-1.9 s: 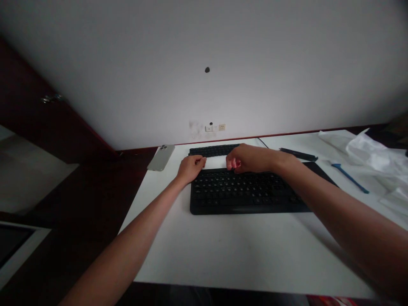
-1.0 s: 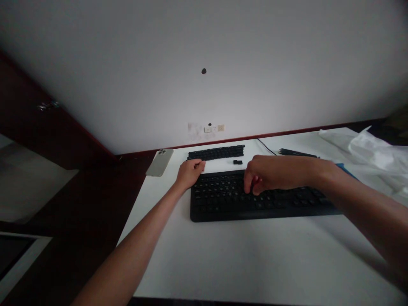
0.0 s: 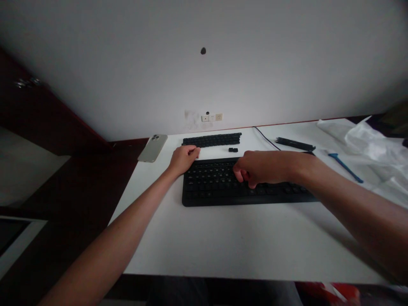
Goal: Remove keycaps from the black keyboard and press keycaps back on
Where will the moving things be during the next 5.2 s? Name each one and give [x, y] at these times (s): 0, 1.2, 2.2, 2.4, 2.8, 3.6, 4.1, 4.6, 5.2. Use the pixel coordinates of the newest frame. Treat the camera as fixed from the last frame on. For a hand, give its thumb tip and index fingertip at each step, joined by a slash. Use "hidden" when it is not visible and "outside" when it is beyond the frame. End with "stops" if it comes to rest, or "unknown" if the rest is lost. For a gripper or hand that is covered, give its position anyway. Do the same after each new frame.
right hand: [257, 184]/[245, 185] [252, 185]/[245, 176] [236, 145]/[231, 142] [232, 150]/[226, 146] [239, 152]/[232, 153] [264, 184]/[253, 184] [262, 184]/[249, 185] [262, 185]/[249, 184] [259, 184]/[248, 174]

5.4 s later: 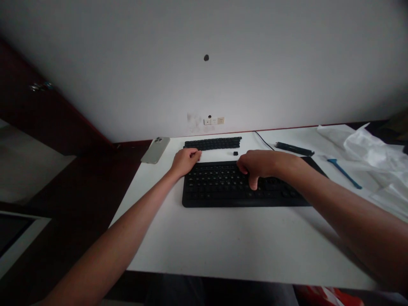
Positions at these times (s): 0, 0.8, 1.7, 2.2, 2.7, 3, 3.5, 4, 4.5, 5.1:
black keycap: [236, 153] [236, 153] [256, 167] hidden hidden hidden hidden hidden hidden hidden
right hand: [257, 187]/[246, 176] [240, 153]/[234, 150] [259, 178]/[252, 177] [270, 185]/[256, 186] [267, 186]/[253, 184] [264, 185]/[254, 181] [265, 185]/[251, 178] [265, 187]/[259, 185] [268, 185]/[259, 187] [268, 183]/[258, 184]

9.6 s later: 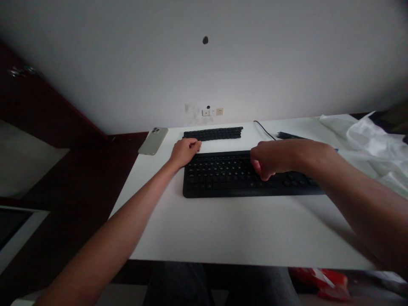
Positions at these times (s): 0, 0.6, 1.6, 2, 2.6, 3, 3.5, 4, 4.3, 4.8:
left hand: [201, 142]/[197, 152] [200, 142]/[197, 152] [200, 142]/[197, 152] [201, 142]/[197, 153] [200, 141]/[196, 152] [198, 142]/[195, 152] [198, 147]/[196, 152] [221, 206]/[217, 186] [220, 206]/[220, 187] [221, 209]/[224, 190]
right hand: [268, 178]/[262, 175] [269, 178]/[259, 176] [267, 176]/[261, 175] [266, 176]/[258, 169] [266, 177]/[253, 168] [267, 178]/[260, 174] [267, 179]/[260, 171] [270, 182]/[265, 177] [255, 197]/[249, 183] [252, 198]/[249, 182]

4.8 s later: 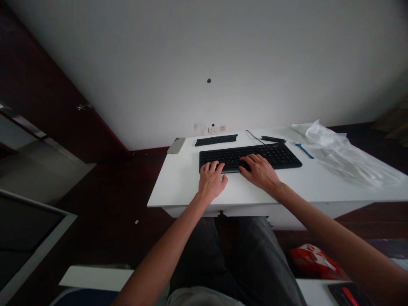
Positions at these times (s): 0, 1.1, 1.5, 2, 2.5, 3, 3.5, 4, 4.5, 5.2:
black keycap: hidden hidden hidden [197, 143] [197, 148] [201, 150] [202, 152] [202, 154] [204, 158] [204, 160]
left hand: [224, 175]/[225, 165] [225, 173]/[223, 164] [193, 148]/[196, 141] [195, 148]/[198, 142] [198, 149]/[200, 149] [204, 153]/[204, 145] [204, 155]/[205, 145] [204, 157]/[204, 147] [203, 161]/[204, 155] [203, 163]/[205, 157]
right hand: [241, 167]/[240, 161] [242, 165]/[241, 163] [210, 186]/[211, 188] [190, 213]/[192, 211] [193, 197]/[197, 196] [207, 153]/[202, 151] [207, 154]/[202, 149] [207, 156]/[203, 155] [206, 158]/[204, 157] [207, 160]/[204, 160]

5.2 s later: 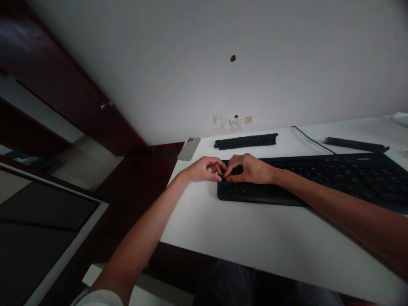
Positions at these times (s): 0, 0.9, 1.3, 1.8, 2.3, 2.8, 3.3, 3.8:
left hand: [222, 182]/[226, 171] [224, 177]/[218, 170] [224, 177]/[211, 171] [224, 178]/[210, 170] [221, 161]/[206, 165] stops
right hand: [228, 180]/[224, 177] [228, 179]/[229, 186] [233, 178]/[228, 183] [227, 175]/[225, 180] [227, 175]/[223, 178] [226, 176]/[226, 181] [289, 121]/[281, 120] [279, 132]/[275, 131]

